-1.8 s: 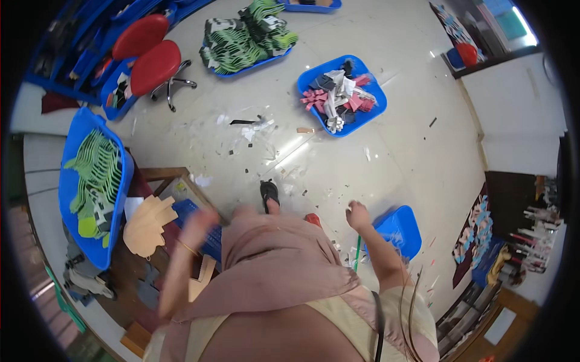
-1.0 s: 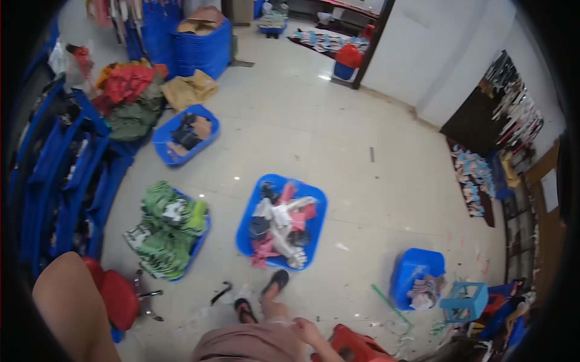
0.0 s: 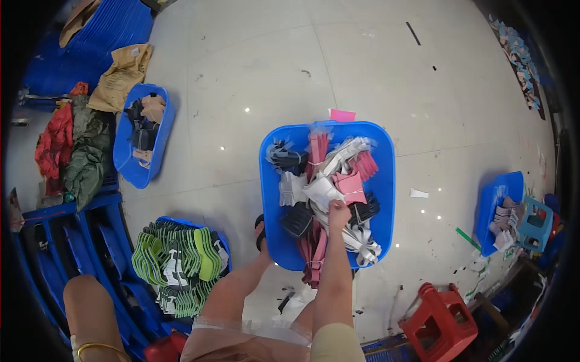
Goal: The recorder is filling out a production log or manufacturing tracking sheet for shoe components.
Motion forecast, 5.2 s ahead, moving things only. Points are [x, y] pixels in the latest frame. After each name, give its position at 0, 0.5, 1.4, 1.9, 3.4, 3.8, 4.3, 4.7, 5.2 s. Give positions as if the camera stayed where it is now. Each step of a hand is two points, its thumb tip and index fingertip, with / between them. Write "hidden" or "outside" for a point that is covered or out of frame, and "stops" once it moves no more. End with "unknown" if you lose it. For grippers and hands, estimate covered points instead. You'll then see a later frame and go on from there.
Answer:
white printed grid form: [322, 215] [307, 241] outside hidden hidden hidden hidden hidden outside
left hand: [277, 240]/[276, 232] outside/[88, 347] outside unknown
right hand: [328, 202]/[333, 199] [323, 256]/[323, 254] outside [64, 61]/[69, 82] unknown

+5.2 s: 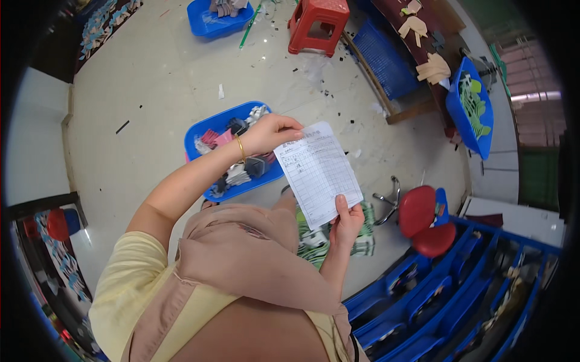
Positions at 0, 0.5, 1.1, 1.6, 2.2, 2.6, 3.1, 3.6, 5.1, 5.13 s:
white printed grid form: [318, 175] [400, 120] [397, 46] [392, 8] outside [376, 1] [382, 0] outside outside outside
left hand: [301, 136]/[302, 134] [389, 88]/[385, 88] [389, 26]/[386, 27] outside outside outside outside outside outside outside
right hand: [344, 195]/[344, 192] [414, 149]/[410, 151] [414, 66]/[411, 70] [403, 25]/[401, 28] [387, 4]/[385, 5] [380, 8]/[380, 10] [381, 6]/[382, 9] [389, 9]/[390, 10] outside/[393, 2] [383, 0]/[393, 2]

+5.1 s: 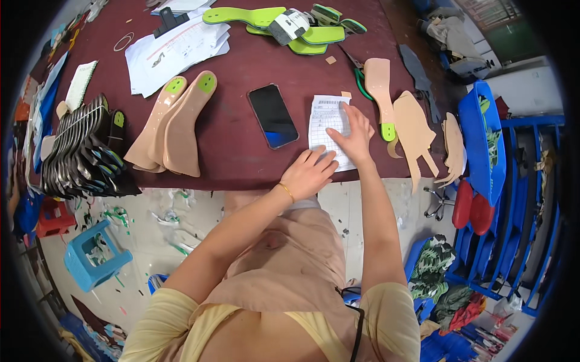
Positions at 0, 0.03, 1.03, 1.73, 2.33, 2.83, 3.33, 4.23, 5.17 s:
white printed grid form: [328, 132] [328, 132] [328, 136] [328, 134] [328, 134] [328, 134] [331, 130] [336, 157] [332, 134]
black pen: hidden hidden hidden hidden hidden hidden [428, 129] [379, 141] [347, 104]
left hand: [328, 180]/[336, 163] [329, 180]/[336, 163] [326, 130]/[325, 114] [325, 135]/[317, 109] [324, 139]/[315, 111] [332, 137]/[322, 111] [330, 134]/[328, 116] [334, 177]/[328, 158] [329, 154]/[331, 133]
right hand: [329, 131]/[343, 107] [329, 132]/[342, 108] [327, 132]/[344, 105] [379, 122]/[374, 117] [456, 139]/[458, 145] [466, 125]/[464, 125] [455, 123]/[449, 116] [408, 115]/[399, 124] [370, 99]/[353, 100]

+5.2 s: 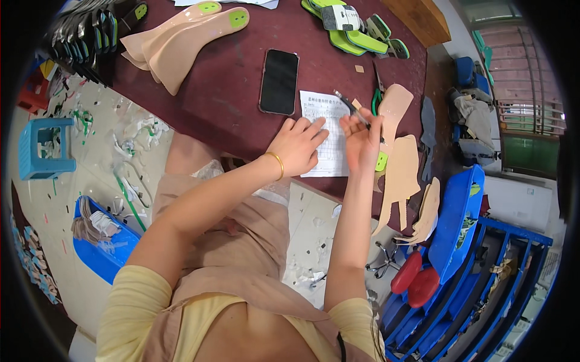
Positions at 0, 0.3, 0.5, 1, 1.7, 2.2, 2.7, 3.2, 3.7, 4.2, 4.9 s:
black pen: [356, 112] [360, 115] [353, 113] [340, 109] [338, 113] [339, 120] [351, 112] [380, 163] [358, 162] [335, 198] [340, 193]
white notepad with red heading: hidden hidden hidden hidden hidden hidden hidden [327, 170] [332, 164] [335, 168] [343, 165]
left hand: [313, 152]/[326, 132] [310, 160]/[318, 141] [311, 160]/[315, 143] unknown
right hand: [380, 119]/[364, 112] [368, 116]/[362, 108] [355, 112]/[353, 104] [330, 112]/[340, 100] [329, 118]/[338, 107] [333, 117]/[345, 106] [339, 113]/[353, 104] [365, 165]/[381, 152] [344, 166]/[357, 153] [330, 208]/[330, 195] [329, 213]/[340, 190]

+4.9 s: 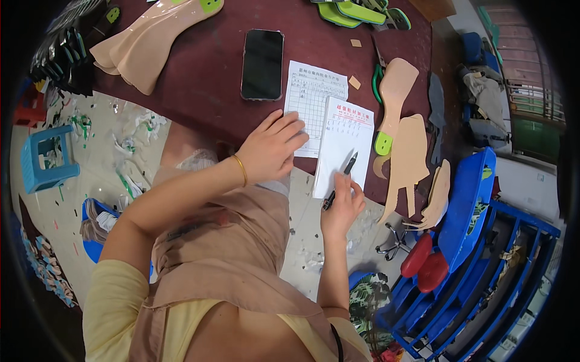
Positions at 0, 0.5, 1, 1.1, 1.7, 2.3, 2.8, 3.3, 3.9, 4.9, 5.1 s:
black pen: [341, 180] [380, 171] [366, 160] [379, 162] [375, 164] [362, 164] [366, 172] [356, 175] stops
left hand: [289, 156]/[303, 138] [302, 171]/[326, 160] [302, 168]/[324, 161] [301, 167]/[323, 160] [305, 167]/[325, 160] stops
right hand: [330, 202]/[340, 177] [389, 169]/[377, 162] [360, 148]/[359, 150] [375, 150]/[373, 153] [371, 155]/[374, 148] [341, 148]/[344, 143] [343, 155]/[347, 153] [333, 155]/[337, 153] stops

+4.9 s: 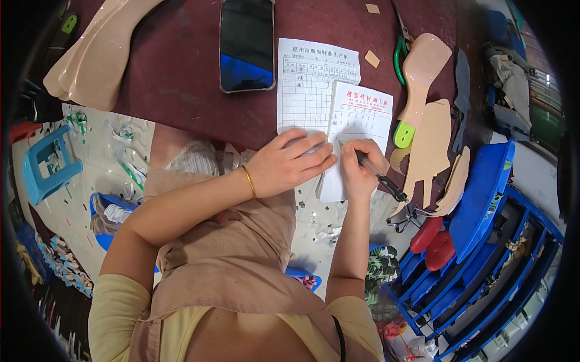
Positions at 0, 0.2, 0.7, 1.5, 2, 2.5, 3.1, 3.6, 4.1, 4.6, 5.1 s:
black pen: [374, 171] [374, 169] [379, 172] [376, 174] [378, 174] [386, 172] [382, 172] [384, 171] [398, 173] [389, 173] [393, 174]
right hand: [346, 145]/[349, 145] [347, 144]/[352, 144] [355, 149]/[361, 148] [350, 147]/[357, 145] [353, 146]/[359, 145] [362, 146]/[366, 147] [358, 147]/[365, 146] [361, 145]/[366, 146] [374, 148]/[378, 150] stops

